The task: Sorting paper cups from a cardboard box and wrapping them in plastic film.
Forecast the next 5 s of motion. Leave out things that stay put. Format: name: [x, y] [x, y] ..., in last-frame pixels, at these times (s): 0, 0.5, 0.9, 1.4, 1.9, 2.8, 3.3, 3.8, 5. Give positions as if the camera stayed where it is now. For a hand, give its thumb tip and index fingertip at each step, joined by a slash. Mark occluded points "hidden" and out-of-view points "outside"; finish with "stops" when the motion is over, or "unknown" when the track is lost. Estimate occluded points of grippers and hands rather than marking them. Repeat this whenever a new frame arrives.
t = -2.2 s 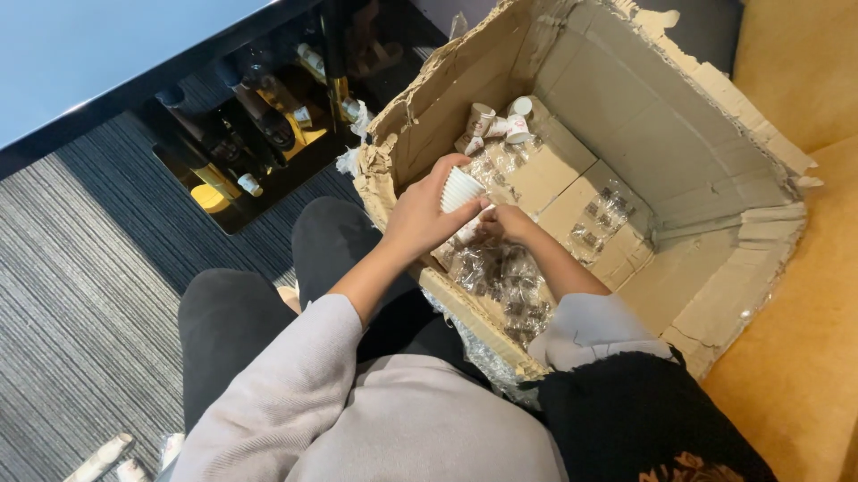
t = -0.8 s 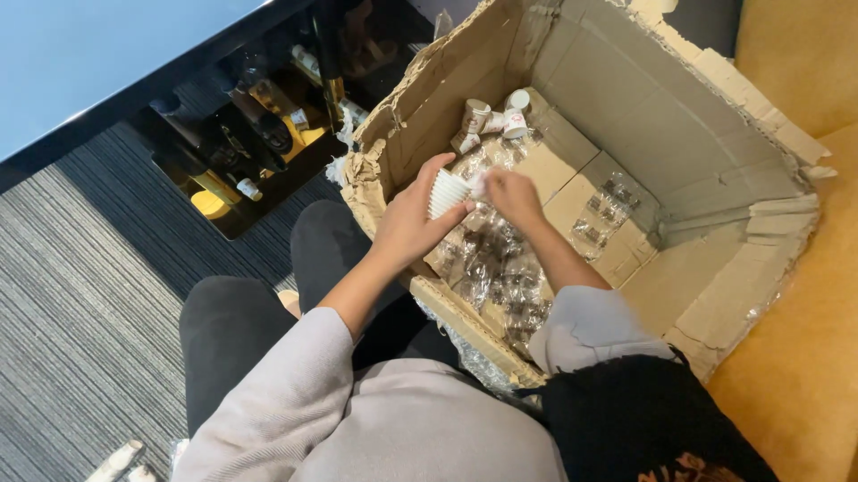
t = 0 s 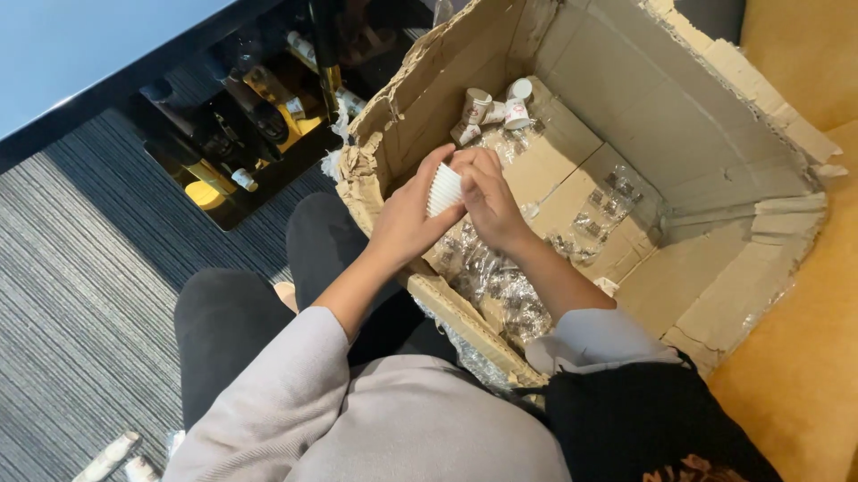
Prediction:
white paper cup: [516, 114] [511, 124] [527, 139] [467, 175] hidden hidden hidden hidden hidden
white paper cup: [476, 106] [476, 106] [476, 106] [476, 106] [477, 115] [478, 175] hidden hidden hidden
white paper cup: [466, 133] [466, 133] [466, 133] [466, 133] [466, 133] [466, 133] [463, 143] [491, 129] hidden
white paper cup: [495, 112] [495, 112] [495, 112] [495, 112] [495, 112] [495, 112] [495, 112] [495, 112] [515, 105]
left hand: [464, 208]/[445, 142] [460, 220]/[440, 164] [473, 219]/[457, 153] [476, 209]/[458, 148] [470, 212]/[451, 163] [473, 226]/[453, 151] [471, 217]/[454, 162] [462, 206]/[450, 159] [462, 202]/[445, 145]
right hand: [467, 176]/[455, 174] [520, 132]/[515, 115] [531, 134]/[526, 122] [465, 169]/[451, 158] [475, 124]/[476, 112] [494, 183]/[505, 180] [465, 145]/[477, 134] [503, 123]/[498, 114] [537, 94]/[511, 105]

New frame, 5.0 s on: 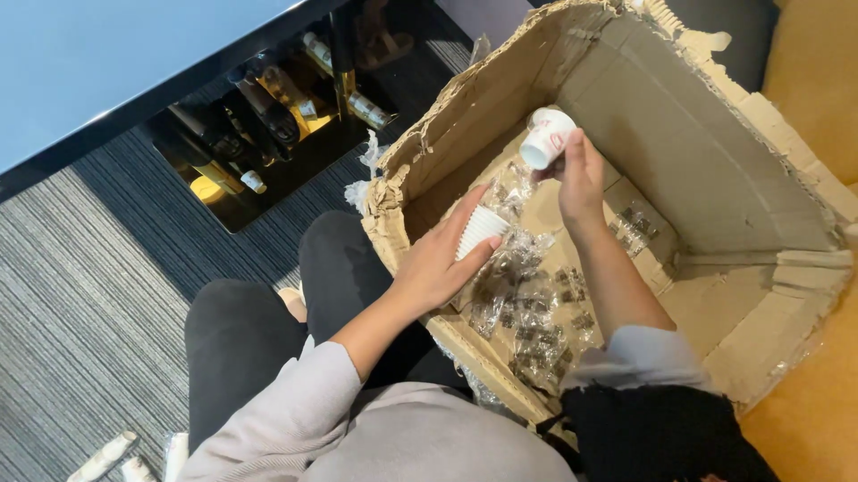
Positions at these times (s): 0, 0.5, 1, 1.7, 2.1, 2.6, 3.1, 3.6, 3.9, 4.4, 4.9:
stack of white paper cups: [479, 234] [490, 231] [478, 239] [477, 238] [485, 257] [487, 261] [495, 256] [493, 250] [492, 249] stops
white paper cup: [547, 138] [508, 214] hidden hidden hidden hidden hidden hidden hidden hidden hidden
white paper cup: [551, 124] [551, 124] [540, 122] [535, 140] [520, 224] hidden hidden hidden hidden hidden hidden
left hand: [496, 243]/[482, 183] [501, 242]/[493, 185] [489, 252]/[482, 193] [488, 249]/[480, 189] [496, 271]/[493, 199] [498, 278]/[496, 206] [506, 275]/[503, 201] [506, 267]/[501, 193] [503, 267]/[498, 197] [497, 263]/[487, 195] [495, 262]/[489, 193]
right hand: [574, 132]/[545, 138] [534, 170]/[514, 180] [533, 144]/[546, 122] [523, 143]/[527, 133] [515, 225]/[497, 200] [625, 301]/[652, 263] [612, 260]/[619, 258] [526, 367]/[502, 317] [507, 315]/[492, 294] [482, 252]/[471, 231] [525, 279]/[517, 232]

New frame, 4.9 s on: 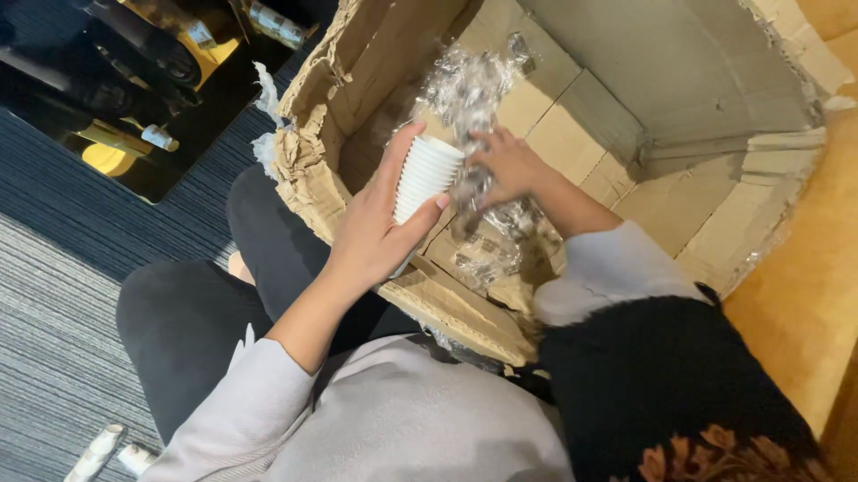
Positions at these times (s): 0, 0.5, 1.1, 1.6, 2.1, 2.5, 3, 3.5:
stack of white paper cups: [425, 183] [421, 175] [411, 163] [406, 158] [400, 152] [399, 157] [406, 154] [406, 148]
bunch of clear plastic sleeves: [493, 228] [497, 252] [292, 96] outside outside stops
bunch of clear plastic sleeves: [469, 87] [469, 87] [469, 87] [469, 87] [469, 87] [468, 61] [443, 147] [519, 221]
left hand: [438, 202]/[412, 123] [439, 195]/[414, 113] [425, 185]/[390, 122] [409, 183]/[391, 149] [419, 151]/[387, 86] [418, 153]/[379, 84] [427, 154]/[387, 83] [429, 149]/[393, 76]
right hand: [486, 207]/[469, 159] [517, 244]/[502, 245] unknown

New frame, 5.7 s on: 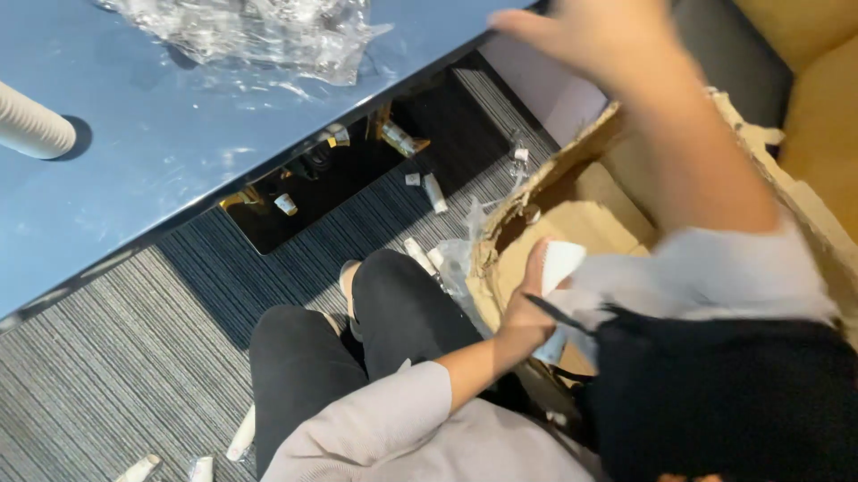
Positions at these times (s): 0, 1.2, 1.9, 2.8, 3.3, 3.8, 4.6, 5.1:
stack of white paper cups: [558, 278] [617, 212] [614, 188] hidden hidden outside outside outside
torn cardboard box: [643, 234] [675, 279] [680, 299] outside outside outside stops
left hand: [569, 280]/[540, 233] [588, 192]/[577, 163] [591, 149]/[576, 86] unknown

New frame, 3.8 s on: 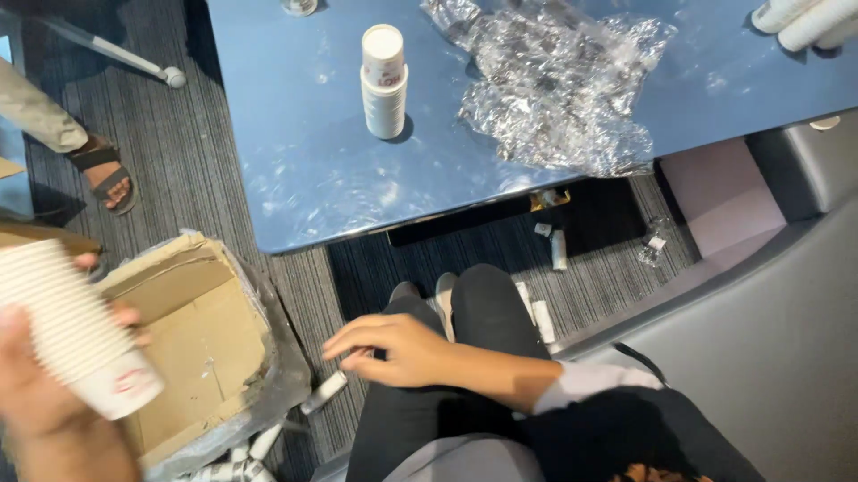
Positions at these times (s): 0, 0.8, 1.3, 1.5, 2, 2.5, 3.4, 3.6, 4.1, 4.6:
stack of white paper cups: [70, 328] [538, 161] [502, 149] [482, 134] [459, 120] [492, 125] stops
stack of white paper cups: [383, 83] [383, 83] [383, 83] [359, 113] [364, 119] [422, 134] stops
single clear plastic sleeve: hidden hidden hidden hidden hidden hidden [606, 130] [623, 114] [632, 183] [449, 285]
left hand: outside/[45, 270] [457, 192]/[447, 183] [425, 162]/[368, 107] [407, 154]/[365, 111] [400, 160]/[361, 133] [397, 200]/[340, 165] [414, 227]/[406, 216] [415, 228]/[407, 218] [424, 237]/[415, 224] [413, 248]/[392, 229]
right hand: [351, 367]/[335, 357] [450, 169]/[472, 129] [423, 178]/[445, 135] [414, 170]/[437, 128] [407, 160]/[432, 122] [513, 236]/[508, 222] [629, 154]/[646, 148] [651, 114]/[690, 74] [630, 215]/[647, 200] [516, 332]/[493, 289]

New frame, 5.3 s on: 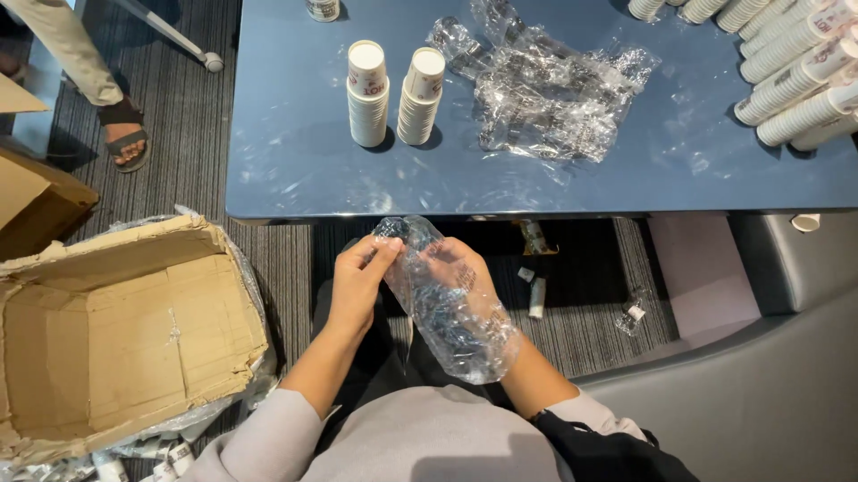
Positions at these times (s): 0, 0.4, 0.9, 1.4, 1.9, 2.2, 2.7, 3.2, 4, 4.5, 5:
stack of white paper cups: [367, 95] [367, 95] [367, 95] [367, 95] [367, 95] [367, 95] [367, 95] [366, 89] [354, 97] [353, 95] [302, 202]
single clear plastic sleeve: [445, 301] [448, 305] [412, 177] [379, 8] [384, 23] [375, 36] [372, 72] [372, 83] [360, 94] [358, 91] [302, 195]
left hand: [392, 244]/[400, 249] [397, 250]/[398, 246] [374, 113]/[375, 115] [371, 19]/[370, 26] [377, 38]/[374, 55] [366, 57]/[366, 70] [336, 84]/[331, 64] [390, 126]/[360, 92] [395, 131]/[337, 68] [382, 119]/[346, 88] [297, 202]/[328, 189]
right hand: [425, 261]/[423, 258] [426, 256]/[420, 257] [437, 118]/[427, 122] [415, 80]/[411, 74] [404, 88]/[402, 88] [398, 105]/[398, 106] [387, 140]/[401, 138] [371, 165]/[403, 132] [340, 130]/[365, 90] [355, 128]/[365, 93] [343, 255]/[359, 201]

